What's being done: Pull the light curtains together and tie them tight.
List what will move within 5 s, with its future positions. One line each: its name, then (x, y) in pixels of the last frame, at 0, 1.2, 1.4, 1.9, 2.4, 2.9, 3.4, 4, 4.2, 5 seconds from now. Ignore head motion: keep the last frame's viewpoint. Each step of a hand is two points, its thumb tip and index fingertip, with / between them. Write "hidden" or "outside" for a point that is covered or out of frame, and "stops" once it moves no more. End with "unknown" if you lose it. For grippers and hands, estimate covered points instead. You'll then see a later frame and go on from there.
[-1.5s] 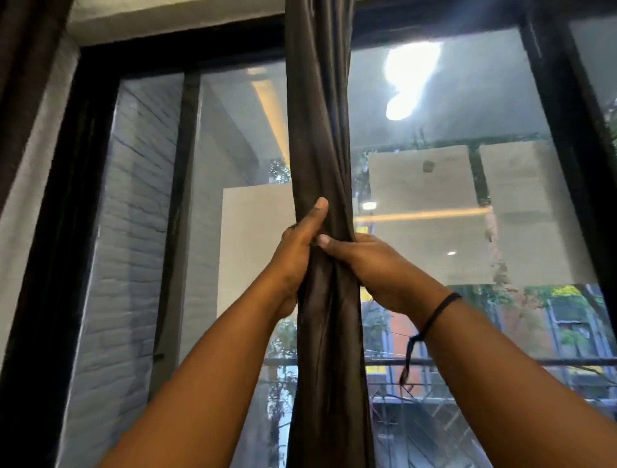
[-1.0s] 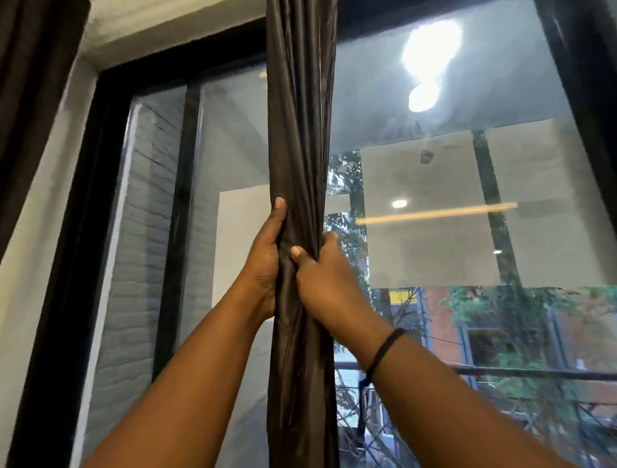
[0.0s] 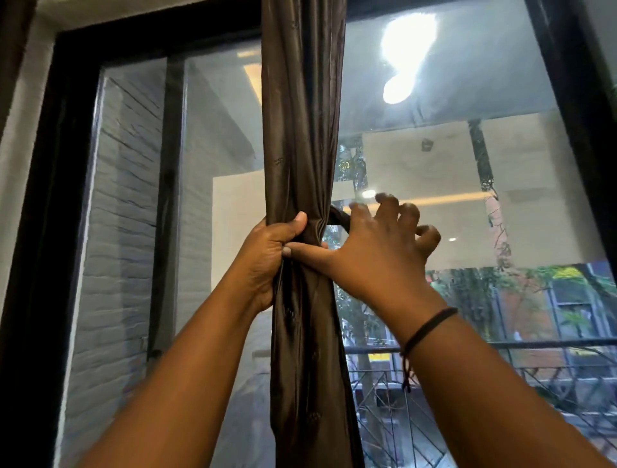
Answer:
dark brown curtain: (304, 236) (318, 226) (322, 227) (317, 235) (328, 231) (322, 221) (343, 209) (337, 220) (339, 224) (335, 219)
dark brown fabric tieback: (339, 216) (284, 221) (277, 225) (276, 229) (285, 205) (342, 205) (357, 195) (326, 193) (326, 191) (324, 178)
left hand: (309, 215)/(320, 223) (316, 215)/(317, 206) (311, 218)/(289, 193) (243, 224)/(228, 206) (261, 192)/(259, 207) (362, 194)/(363, 201) (368, 230)/(375, 196) (336, 192)/(318, 172) (344, 194)/(317, 164) (327, 200)/(309, 168)
right hand: (286, 246)/(341, 211) (311, 217)/(345, 235) (321, 217)/(335, 222) (319, 224)/(319, 225) (329, 218)/(331, 224) (338, 215)/(344, 236) (362, 201)/(368, 210) (334, 213)/(320, 186) (339, 203)/(337, 200) (330, 185)/(332, 192)

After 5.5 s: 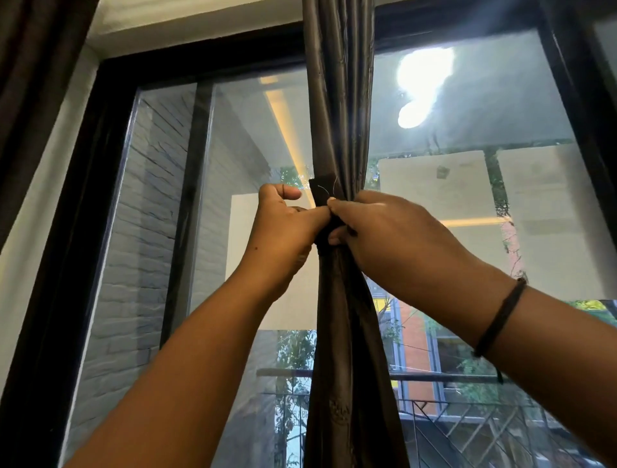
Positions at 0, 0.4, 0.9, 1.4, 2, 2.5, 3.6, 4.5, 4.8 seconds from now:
dark brown curtain: (337, 249) (352, 267) (347, 256) (361, 257) (379, 268) (356, 316) (354, 461) outside outside
dark brown fabric tieback: (328, 212) (332, 231) (342, 237) (354, 231) (370, 235) (348, 248) stops
left hand: (330, 198)/(303, 183) (338, 238)/(341, 196) (371, 258)/(347, 255) (364, 253)/(354, 290) (387, 281)/(383, 320) (339, 337)/(339, 346) (281, 356)/(294, 369) outside outside
right hand: (332, 225)/(322, 202) (334, 237)/(354, 239) (352, 241)/(343, 249) (350, 201)/(351, 213) (381, 192)/(387, 198) (353, 289)/(353, 307) (424, 405)/(411, 445) outside outside

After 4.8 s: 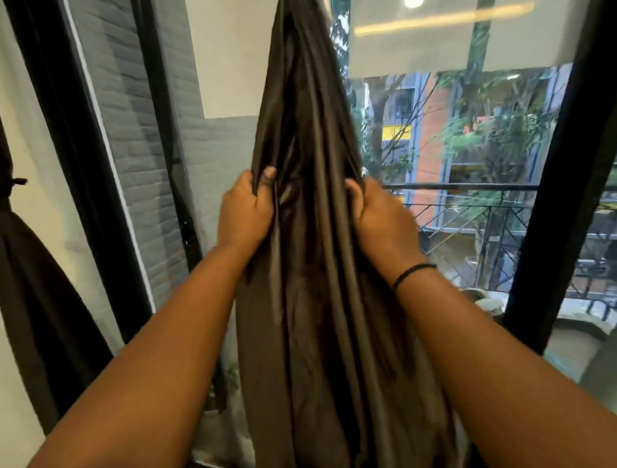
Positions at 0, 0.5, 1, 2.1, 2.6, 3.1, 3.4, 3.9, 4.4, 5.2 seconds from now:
dark brown curtain: (310, 222) (301, 205) hidden hidden hidden hidden hidden hidden hidden hidden
left hand: (270, 169)/(262, 183) (275, 205)/(239, 183) (475, 267)/(456, 213) unknown
right hand: (350, 180)/(361, 191) (345, 245)/(355, 245) (481, 285)/(498, 254) unknown

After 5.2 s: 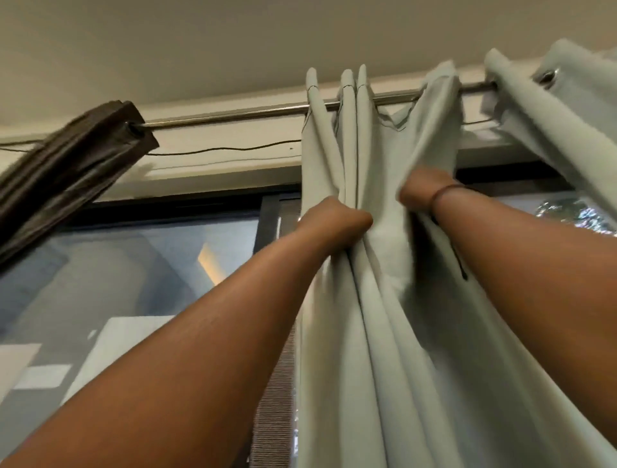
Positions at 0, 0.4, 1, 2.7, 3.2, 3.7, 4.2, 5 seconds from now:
light green curtain: (371, 265) (296, 269) (445, 251) (527, 444) outside outside hidden hidden
left hand: (364, 219)/(346, 210) (291, 219)/(276, 210) (448, 213)/(444, 215) (487, 294)/(504, 307) unknown
right hand: (398, 190)/(400, 184) (296, 202)/(299, 206) (441, 187)/(430, 193) (495, 285)/(437, 313) unknown

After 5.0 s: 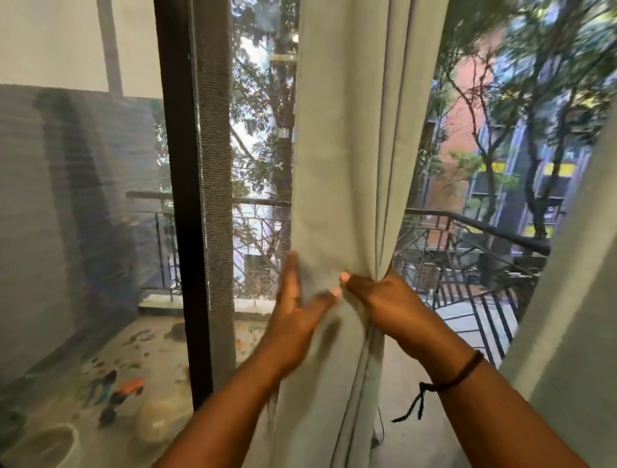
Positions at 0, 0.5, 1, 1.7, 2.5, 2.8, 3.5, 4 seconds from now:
light green curtain: (345, 232) (346, 220) (348, 220) (346, 229) (353, 246) (364, 248) (328, 270) (328, 281)
left hand: (351, 290)/(304, 242) (320, 245)/(355, 244) (312, 223)/(368, 231) (353, 279)/(360, 280) (427, 294)/(352, 285) (447, 320)/(371, 267) (380, 301)/(318, 282) (375, 310)/(320, 286)
right hand: (338, 269)/(333, 261) (326, 280)/(311, 275) (348, 294)/(338, 280) (344, 309)/(367, 267) (361, 321)/(346, 302) (386, 312)/(372, 314) (367, 344)/(358, 316) (364, 340)/(350, 330)

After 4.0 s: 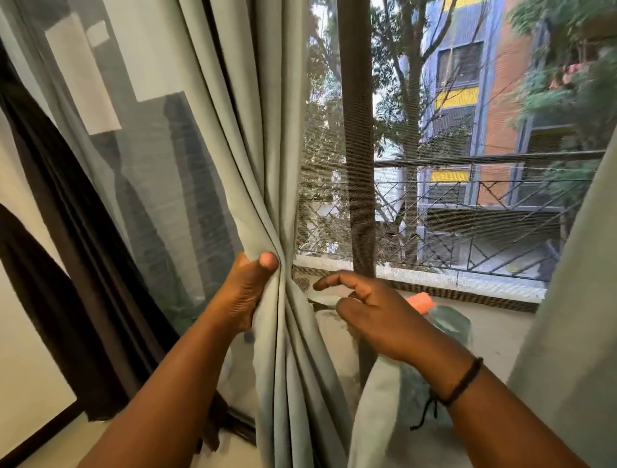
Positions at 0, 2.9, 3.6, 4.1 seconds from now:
light green curtain: (270, 236) (284, 246) (285, 224) hidden
light green fabric tieback: (371, 371) (320, 294) (295, 274) hidden
left hand: (279, 264)/(294, 243) (292, 285)/(298, 322) (275, 283)/(273, 259) unknown
right hand: (330, 300)/(312, 287) (310, 320)/(317, 312) (317, 276)/(330, 295) unknown

